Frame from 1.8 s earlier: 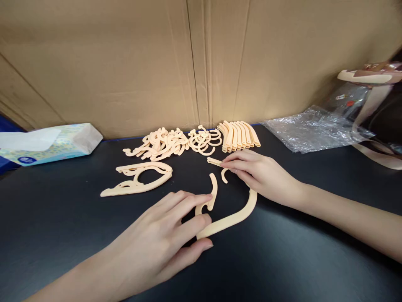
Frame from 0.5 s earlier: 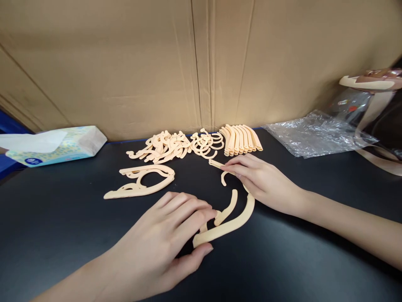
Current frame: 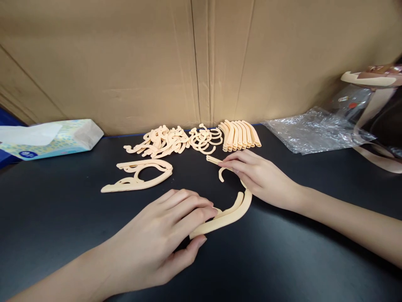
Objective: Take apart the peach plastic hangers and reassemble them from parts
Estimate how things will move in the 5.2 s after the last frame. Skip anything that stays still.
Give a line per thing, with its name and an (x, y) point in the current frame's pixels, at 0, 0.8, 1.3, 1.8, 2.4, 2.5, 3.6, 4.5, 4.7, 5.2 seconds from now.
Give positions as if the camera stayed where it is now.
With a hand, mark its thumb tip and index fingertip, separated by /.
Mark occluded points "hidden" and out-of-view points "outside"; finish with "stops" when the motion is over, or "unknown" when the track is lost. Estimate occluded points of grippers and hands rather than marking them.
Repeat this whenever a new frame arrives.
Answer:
peach folding hanger: (237, 203) (224, 190) (222, 191) (216, 193) (205, 189) (206, 188) (202, 187) stops
peach hanger extension arm: hidden hidden (172, 211) (172, 211) (172, 211) (172, 211) (172, 211) (173, 250) (183, 249) (216, 252)
left hand: (200, 229)/(220, 220) (191, 203)/(201, 188) (188, 200)/(182, 200) (195, 203)/(201, 192) (201, 217)/(210, 190) (204, 222)/(212, 190) (167, 205)/(200, 183) (191, 194)/(201, 186) (193, 196)/(199, 187) (188, 197)/(199, 191)
right hand: (240, 170)/(219, 169) (233, 173)/(219, 172) (234, 178)/(218, 178) (231, 185)/(213, 181) (222, 192)/(215, 180) (221, 193)/(215, 181) (214, 253)/(197, 230) (217, 255)/(192, 239) (217, 237)/(197, 230) (222, 219)/(220, 224)

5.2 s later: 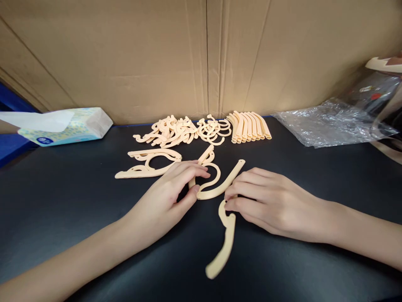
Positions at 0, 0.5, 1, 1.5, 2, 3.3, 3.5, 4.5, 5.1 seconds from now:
peach folding hanger: (212, 179) (208, 183) (207, 183) (205, 185) (205, 187) (204, 192) (205, 193) (205, 192) (206, 188)
peach hanger extension arm: (228, 235) (267, 201) (267, 191) (270, 190) (269, 182) (245, 177) (245, 177) (247, 172) (244, 181)
left hand: (199, 184)/(209, 179) (187, 185)/(209, 180) (182, 186)/(209, 180) (179, 187)/(210, 181) (178, 186)/(210, 182) (210, 205)/(214, 207) (210, 204)/(208, 210) (214, 210)/(201, 210) (211, 203)/(203, 205)
right hand: (233, 205)/(230, 210) (250, 192)/(251, 208) (256, 178)/(259, 195) (262, 177)/(272, 180) (262, 184)/(272, 188) (246, 178)/(246, 181) (246, 177)/(244, 178) (244, 176)/(241, 172) (246, 185)/(233, 185)

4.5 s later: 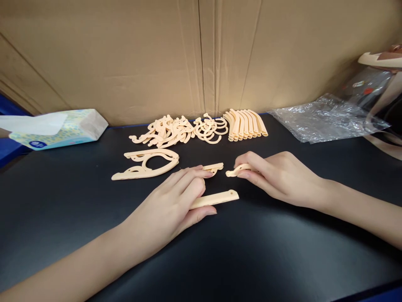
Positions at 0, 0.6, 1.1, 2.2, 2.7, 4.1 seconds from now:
peach hanger extension arm: (243, 169) (241, 178) (241, 174) (245, 182) (245, 188) (244, 193)
left hand: (212, 207)/(198, 208) (208, 201)/(201, 203) (207, 199)/(199, 204) (209, 199)/(203, 205) (209, 202)/(208, 202) (211, 204)/(207, 207)
right hand: (241, 173)/(238, 170) (242, 182)/(231, 182) (235, 178)/(230, 187) (232, 192)/(245, 199) (233, 197)/(249, 202) (235, 195)/(247, 195)

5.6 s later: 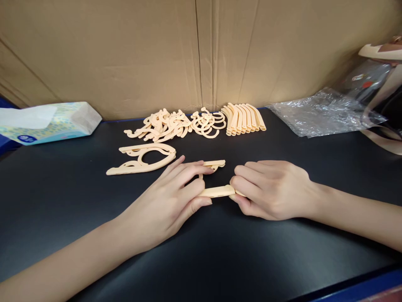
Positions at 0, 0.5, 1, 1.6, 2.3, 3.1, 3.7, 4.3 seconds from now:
peach folding hanger: (203, 185) (202, 185) (202, 178) (200, 175) (201, 176) (201, 177) (202, 177) (202, 181)
peach hanger extension arm: (241, 193) (242, 190) (245, 175) (244, 174) (242, 175) (242, 175) (254, 170) (248, 171)
left hand: (206, 199)/(204, 199) (210, 200)/(201, 200) (201, 189)/(202, 191) (202, 190)/(206, 170) (202, 191)/(210, 170) (196, 185)/(209, 170) (195, 186)/(209, 170) (197, 189)/(211, 168)
right hand: (234, 189)/(244, 193) (234, 190)/(242, 191) (236, 179)/(236, 180) (240, 173)/(245, 177) (244, 177)/(245, 179) (244, 178)/(248, 182) (261, 149)/(266, 155) (249, 158)/(249, 159)

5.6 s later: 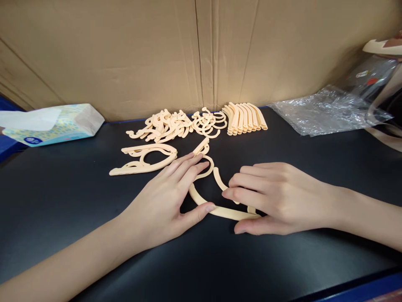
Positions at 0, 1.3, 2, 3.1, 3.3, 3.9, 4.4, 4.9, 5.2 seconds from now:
peach folding hanger: (204, 186) (205, 187) (205, 187) (208, 182) (208, 182) (207, 183) (207, 183) (210, 181) (211, 181)
peach hanger extension arm: (227, 190) (211, 201) (211, 202) (227, 189) (222, 186) (219, 182) (218, 182) (221, 175) (222, 171)
left hand: (214, 206)/(212, 168) (214, 204)/(211, 169) (213, 204)/(210, 169) (210, 198)/(211, 170) (208, 196)/(211, 172) (207, 194)/(213, 173) (208, 195)/(214, 173) (200, 188)/(211, 172) (183, 185)/(215, 178)
right hand: (234, 226)/(232, 200) (235, 220)/(224, 212) (234, 217)/(220, 206) (233, 199)/(224, 185) (233, 192)/(224, 180) (233, 185)/(225, 176) (232, 185)/(226, 178) (233, 178)/(226, 170) (235, 172)/(227, 163)

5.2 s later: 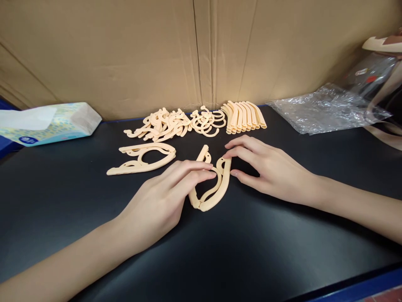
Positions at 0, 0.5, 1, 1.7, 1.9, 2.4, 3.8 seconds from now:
peach folding hanger: (210, 180) (209, 180) (211, 180) (219, 186) (220, 185) (221, 175) (214, 173)
peach hanger extension arm: (220, 169) (220, 168) (221, 167) (223, 168) (221, 168) (212, 163) (203, 162)
left hand: (181, 184)/(213, 177) (175, 171)/(199, 163) (190, 173)/(198, 157) (194, 175)/(199, 157) (193, 176)/(198, 159) (203, 188)/(202, 159) (205, 195)/(198, 147)
right hand: (234, 170)/(226, 162) (241, 163)/(229, 158) (235, 171)/(227, 165) (233, 172)/(227, 166) (232, 171)/(226, 166) (229, 215)/(208, 164) (230, 163)/(233, 163)

